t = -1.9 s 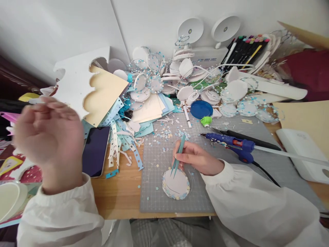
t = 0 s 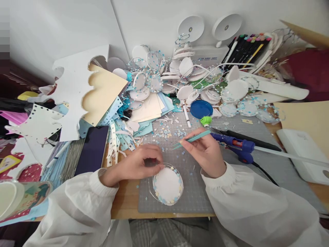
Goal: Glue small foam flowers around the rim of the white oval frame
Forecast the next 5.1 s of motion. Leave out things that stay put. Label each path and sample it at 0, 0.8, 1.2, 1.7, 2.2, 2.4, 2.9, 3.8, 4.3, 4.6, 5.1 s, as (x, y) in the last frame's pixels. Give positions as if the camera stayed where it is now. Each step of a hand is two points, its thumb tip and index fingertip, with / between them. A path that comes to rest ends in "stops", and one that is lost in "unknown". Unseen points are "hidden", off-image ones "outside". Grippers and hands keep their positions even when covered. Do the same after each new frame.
teal tweezers: (192, 139) (188, 147) (190, 146) (184, 153) (184, 149) (188, 143) (188, 145) (192, 144) (192, 147) stops
small blue foam flower: hidden hidden hidden hidden hidden (167, 146) (166, 149) (166, 150) (167, 154) stops
left hand: (166, 166)/(162, 170) (139, 132)/(128, 148) (146, 133)/(144, 146) (136, 128)/(144, 142) (146, 135)/(150, 145) (157, 144)/(159, 142) (162, 150)/(163, 152) (163, 151)/(164, 155) (166, 155)/(166, 160) stops
right hand: (183, 141)/(187, 141) (177, 147)/(179, 150) (179, 146)/(180, 149) (172, 152)/(176, 155) (173, 149)/(177, 152) (178, 144)/(183, 146) (178, 146)/(185, 148) (185, 145)/(190, 145) (184, 147)/(190, 149) stops

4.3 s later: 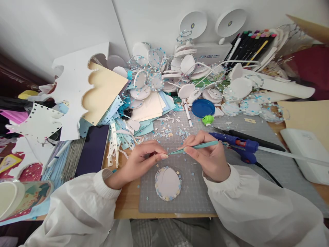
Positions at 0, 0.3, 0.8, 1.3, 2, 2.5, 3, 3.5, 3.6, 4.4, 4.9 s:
teal tweezers: (194, 148) (193, 148) (194, 148) (194, 147) (194, 146) (192, 147) (184, 164) (158, 165) (153, 164) (145, 171) (145, 172)
small blue foam flower: (168, 154) (168, 155) (168, 154) (168, 153) (171, 154) (167, 155) (166, 142) hidden hidden hidden hidden
left hand: (167, 155)/(167, 160) (166, 154)/(167, 159) (166, 154)/(166, 159) (166, 153)/(166, 159) (167, 156)/(166, 156) (164, 152)/(166, 158) (167, 153)/(162, 169) (159, 146)/(150, 159) (157, 145)/(152, 158) (158, 155)/(151, 165) (160, 157)/(149, 166)
right hand: (186, 147)/(192, 149) (186, 149)/(192, 149) (186, 149)/(192, 151) (186, 149)/(192, 149) (185, 148)/(191, 148) (185, 147)/(192, 148) (174, 157)/(173, 166) (169, 161)/(162, 164) (177, 164)/(179, 162) (237, 175)/(243, 181) (227, 152)/(234, 147)

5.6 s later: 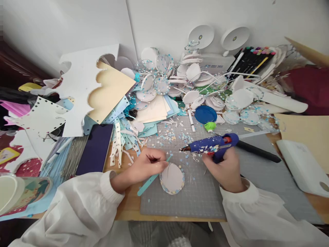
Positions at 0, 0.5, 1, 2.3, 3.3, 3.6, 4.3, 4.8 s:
teal tweezers: (154, 177) (154, 178) (155, 178) (155, 178) (161, 175) (162, 174) (207, 141) (196, 147)
blue hot glue gun: (213, 145) (210, 149) (210, 149) (211, 149) (249, 155) stops
small blue foam flower: (171, 155) (173, 157) (173, 157) (172, 155) (168, 147) (172, 148) (182, 148) (179, 161)
left hand: (167, 164)/(152, 168) (168, 166)/(152, 168) (167, 167)/(153, 169) (169, 165)/(153, 168) (168, 155)/(168, 169) (166, 152)/(152, 165) (170, 160)/(171, 160) (169, 162)/(168, 164)
right hand: (204, 152)/(212, 154) (203, 154)/(209, 157) (202, 155)/(209, 159) (204, 154)/(210, 156) (236, 200)/(234, 197) (171, 174)/(160, 168) (200, 142)/(203, 143) (192, 146)/(194, 148)

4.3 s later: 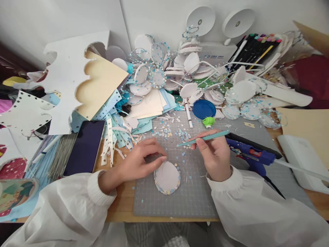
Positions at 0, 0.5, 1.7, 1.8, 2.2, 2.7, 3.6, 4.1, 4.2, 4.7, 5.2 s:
teal tweezers: (205, 138) (193, 144) (189, 144) (189, 144) (189, 144) (189, 143) stops
small blue foam flower: (178, 145) (174, 159) (174, 160) (175, 160) (175, 160) (175, 159) stops
left hand: (165, 158)/(167, 158) (164, 160)/(163, 163) (164, 158)/(157, 166) (164, 158)/(157, 166) (163, 158)/(157, 164) stops
right hand: (198, 139)/(200, 140) (189, 144)/(190, 146) (185, 143)/(187, 147) (186, 143)/(187, 146) (186, 142)/(187, 145) (186, 140)/(187, 146) stops

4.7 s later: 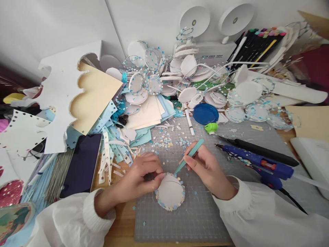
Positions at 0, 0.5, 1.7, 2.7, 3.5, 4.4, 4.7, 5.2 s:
teal tweezers: (190, 156) (190, 155) (205, 146) (205, 146) (203, 161) (193, 161) (195, 160) (192, 163)
small blue foam flower: hidden hidden hidden hidden (172, 164) (167, 170) (168, 167) (167, 172)
left hand: (164, 173)/(158, 182) (163, 172)/(156, 181) (166, 175)/(165, 180) (162, 167)/(166, 169) (165, 168)/(168, 165) (166, 172)/(167, 173) stops
right hand: (185, 154)/(186, 158) (187, 153)/(188, 157) (193, 146)/(194, 148) (192, 146)/(194, 149) (193, 161)/(197, 161) (187, 163)/(190, 161) (187, 160)/(191, 159) (184, 164)/(187, 164)

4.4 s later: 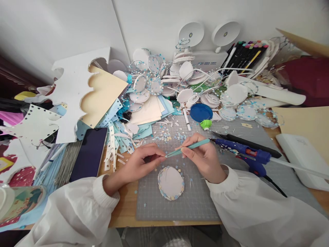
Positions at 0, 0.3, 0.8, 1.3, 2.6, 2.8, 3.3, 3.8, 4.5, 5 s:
teal tweezers: (189, 148) (190, 146) (188, 149) (210, 148) (143, 176) (143, 177) (145, 180) stops
blue hot glue gun: (247, 152) (247, 152) (247, 152) (247, 152) (243, 152) (244, 148) (207, 141) (202, 141) (198, 143) (197, 142)
small blue foam flower: (166, 156) (167, 154) (166, 158) (178, 143) (159, 149) (160, 151) (163, 154) stops
left hand: (166, 158)/(166, 161) (165, 159)/(166, 162) (166, 160)/(166, 162) (161, 155)/(164, 165) (157, 161)/(150, 174) (157, 163)/(149, 175) (158, 167)/(147, 176) stops
right hand: (183, 148)/(186, 148) (184, 147)/(187, 146) (181, 149)/(184, 151) (197, 146)/(202, 148) (238, 167)/(246, 162) (232, 157)/(247, 154) (198, 147)/(207, 149) (197, 148)/(204, 148) (198, 149)/(201, 147) (198, 149)/(202, 150)

